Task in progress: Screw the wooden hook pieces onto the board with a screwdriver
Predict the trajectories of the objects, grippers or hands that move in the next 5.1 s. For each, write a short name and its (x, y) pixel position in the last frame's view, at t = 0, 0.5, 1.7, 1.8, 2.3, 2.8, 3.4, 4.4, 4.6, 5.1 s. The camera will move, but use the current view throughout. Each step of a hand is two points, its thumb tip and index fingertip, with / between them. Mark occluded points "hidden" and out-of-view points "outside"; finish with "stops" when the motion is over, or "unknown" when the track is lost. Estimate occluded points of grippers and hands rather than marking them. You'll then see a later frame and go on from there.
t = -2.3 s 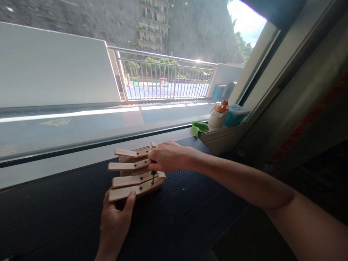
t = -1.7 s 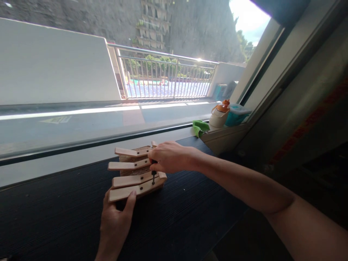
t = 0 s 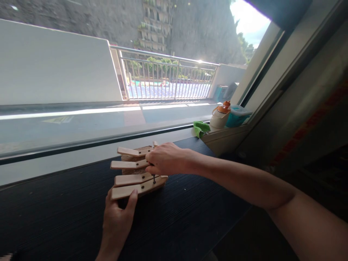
wooden board with hooks: (139, 172) (138, 172) (139, 171) (139, 172) (139, 171) (138, 171) (143, 173) (157, 206) (156, 205) (151, 204)
black-handled screwdriver: (154, 174) (155, 172) (155, 172) (155, 173) (155, 172) (153, 177) (157, 173) (135, 168) (130, 172) (126, 175)
left hand: (136, 188)/(126, 185) (136, 188)/(125, 187) (136, 188)/(126, 185) (136, 188)/(126, 185) (136, 187)/(127, 185) (137, 188)/(128, 186) (138, 153)/(137, 146) (130, 193)/(129, 180) (130, 191)/(129, 182) (125, 189)/(125, 183)
right hand: (149, 169)/(154, 166) (153, 169)/(155, 169) (158, 170)/(157, 170) (157, 168)/(156, 172) (151, 167)/(156, 164) (150, 172)/(152, 172) (154, 167)/(156, 166) (136, 166)/(138, 169) (133, 170)/(132, 173) (127, 174)/(126, 179)

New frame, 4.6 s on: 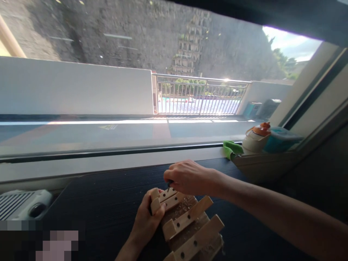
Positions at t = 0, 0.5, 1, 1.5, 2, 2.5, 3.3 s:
wooden board with hooks: (188, 225) (183, 222) (181, 226) (183, 227) (184, 227) (184, 229) (184, 231)
black-handled screwdriver: (170, 183) (166, 185) (160, 193) (160, 195) (159, 195) hidden hidden
left hand: (165, 202)/(163, 193) (160, 199)/(160, 193) (158, 201)/(158, 198) (160, 201)/(158, 199) stops
right hand: (173, 183)/(170, 185) (167, 185)/(165, 189) (166, 187)/(165, 192) (159, 189)/(162, 189) (160, 190)/(165, 190) (161, 190)/(163, 194) (162, 189)/(163, 193)

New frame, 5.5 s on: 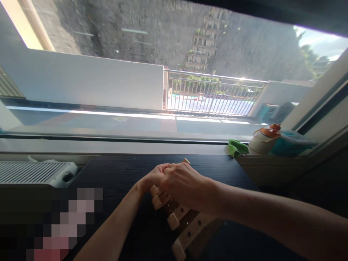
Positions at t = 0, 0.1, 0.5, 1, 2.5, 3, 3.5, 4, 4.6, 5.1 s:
wooden board with hooks: hidden (182, 197) (188, 184) (167, 165) (162, 166) stops
black-handled screwdriver: hidden hidden (172, 195) (176, 185) (159, 195) (162, 192) (162, 195) (162, 195) (161, 192) (165, 189)
right hand: (168, 180)/(164, 185) (169, 179)/(165, 182) (173, 198)/(176, 204) (180, 190)/(174, 187) (160, 199)/(154, 194) (163, 198)/(156, 191) (160, 195)/(154, 190) (159, 196)/(153, 188) (159, 197)/(153, 191) (164, 194)/(161, 184)

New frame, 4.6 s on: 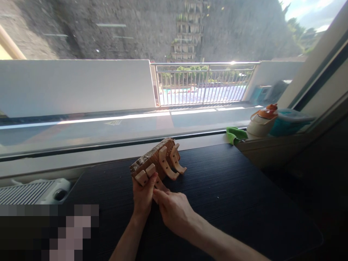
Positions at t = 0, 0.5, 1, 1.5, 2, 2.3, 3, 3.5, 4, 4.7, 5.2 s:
black-handled screwdriver: (162, 196) (165, 193) (162, 195) (163, 193) (166, 193) (161, 192) (164, 194) (166, 192) (163, 194) (165, 193) (163, 188)
right hand: (160, 202)/(152, 196) (165, 198)/(161, 188) (165, 201)/(158, 195) (168, 200)/(160, 194) (165, 195)/(161, 190) (168, 199)/(160, 194) (170, 201)/(161, 192) (166, 193)/(162, 189) (166, 199)/(156, 192) (170, 198)/(161, 191) (164, 192)/(160, 189)

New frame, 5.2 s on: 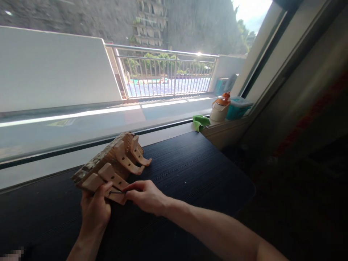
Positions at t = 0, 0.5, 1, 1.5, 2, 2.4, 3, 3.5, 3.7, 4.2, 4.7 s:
wooden board with hooks: (114, 166) (114, 165) (113, 165) (113, 164) (112, 165) (112, 165) (103, 166) (105, 165) (105, 166) (109, 167) (111, 167)
black-handled screwdriver: (126, 191) (123, 197) (129, 194) (122, 196) (127, 197) (121, 197) (142, 189) (138, 196) (139, 193) (119, 196) (118, 196)
right hand: (126, 196)/(123, 194) (123, 209)/(118, 199) (125, 200)/(124, 190) (125, 203)/(120, 199) (127, 204)/(123, 190) (124, 204)/(120, 203) (142, 195)/(134, 185) (139, 200)/(135, 193) (139, 197)/(135, 189) (120, 200)/(115, 199) (119, 200)/(116, 201)

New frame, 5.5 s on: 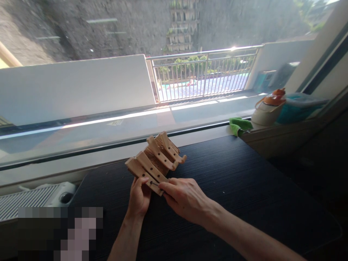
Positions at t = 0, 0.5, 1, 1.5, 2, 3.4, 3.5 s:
left hand: (148, 177)/(146, 173) (148, 177)/(146, 173) (150, 176)/(147, 173) (152, 171)/(145, 164) (156, 173)/(147, 166) stops
right hand: (165, 193)/(162, 193) (165, 195)/(163, 194) (165, 192)/(158, 191) (166, 190)/(165, 192) (167, 192)/(163, 185) (165, 189)/(160, 187) (165, 189)/(161, 187)

